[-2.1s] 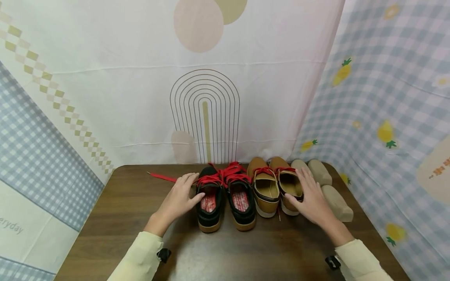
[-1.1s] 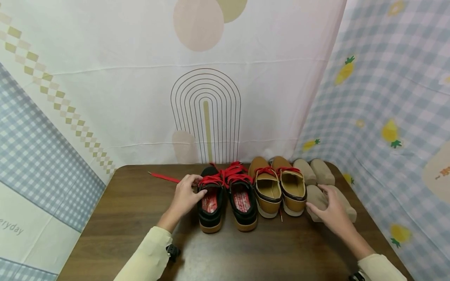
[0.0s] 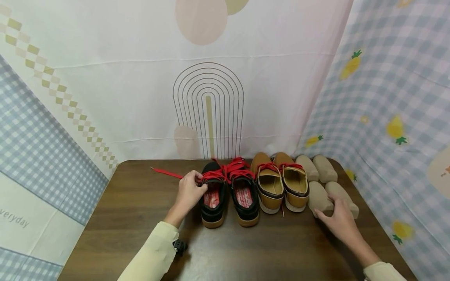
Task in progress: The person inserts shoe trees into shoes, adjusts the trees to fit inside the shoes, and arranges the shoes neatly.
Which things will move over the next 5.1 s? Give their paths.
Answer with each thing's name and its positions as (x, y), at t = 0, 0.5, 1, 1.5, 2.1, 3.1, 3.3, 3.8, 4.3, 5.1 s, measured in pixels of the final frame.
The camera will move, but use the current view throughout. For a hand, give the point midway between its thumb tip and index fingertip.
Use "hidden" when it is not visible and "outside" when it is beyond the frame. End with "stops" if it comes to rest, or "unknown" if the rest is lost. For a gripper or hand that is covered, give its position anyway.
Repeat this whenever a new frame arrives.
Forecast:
beige shoe tree: (320, 198) (320, 198) (318, 197) (318, 198) (319, 197) (325, 189) (326, 184) (319, 175) (307, 171) (290, 172)
right hand: (324, 202) (323, 203) (325, 205) (325, 205) (327, 204) (335, 196) (335, 192) (331, 183) (321, 180) (305, 179)

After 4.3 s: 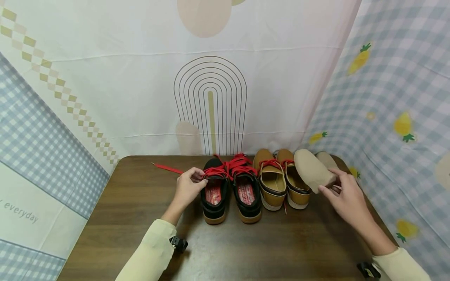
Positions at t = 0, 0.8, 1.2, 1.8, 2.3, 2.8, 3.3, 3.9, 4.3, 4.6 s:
beige shoe tree: (313, 170) (294, 171) (281, 176) (267, 181) (259, 184) (250, 189) (240, 193) (233, 196) (229, 195) (226, 195)
right hand: (325, 178) (309, 177) (297, 179) (283, 183) (275, 186) (265, 190) (253, 194) (243, 195) (238, 195) (233, 195)

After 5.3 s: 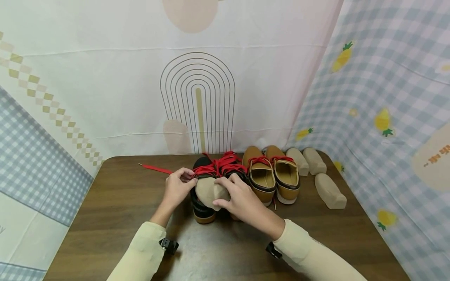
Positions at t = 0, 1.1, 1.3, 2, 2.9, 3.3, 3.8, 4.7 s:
beige shoe tree: (211, 193) (206, 192) (205, 192) stops
right hand: (215, 192) (208, 189) (207, 189) (206, 186) stops

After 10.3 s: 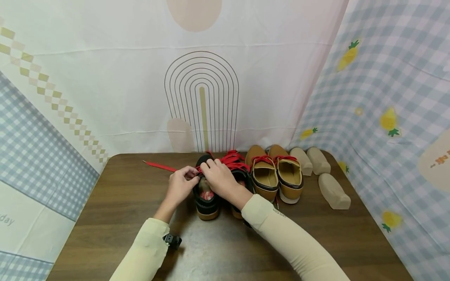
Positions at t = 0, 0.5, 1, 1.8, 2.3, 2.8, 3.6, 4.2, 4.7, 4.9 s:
left hand: (201, 175) (201, 175) (201, 175) (206, 169) (215, 169) (228, 171) (233, 172) stops
right hand: (207, 174) (208, 176) (214, 174) (244, 174) (260, 179) (276, 180) (303, 183) (319, 189) (334, 190) (337, 190)

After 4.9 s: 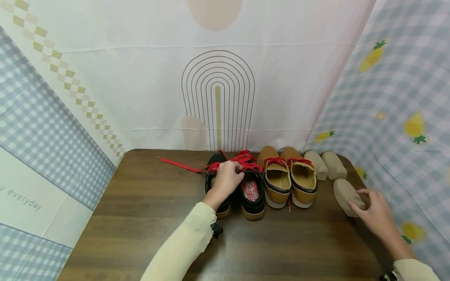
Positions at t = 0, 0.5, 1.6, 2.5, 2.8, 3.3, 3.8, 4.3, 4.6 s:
beige shoe tree: (348, 197) (349, 197) (350, 198) (349, 195) (349, 191) (346, 185) (338, 183) (323, 181) (315, 179)
right hand: (354, 197) (355, 201) (356, 204) (356, 204) (355, 199) (354, 194) (347, 193) (335, 190) (326, 188)

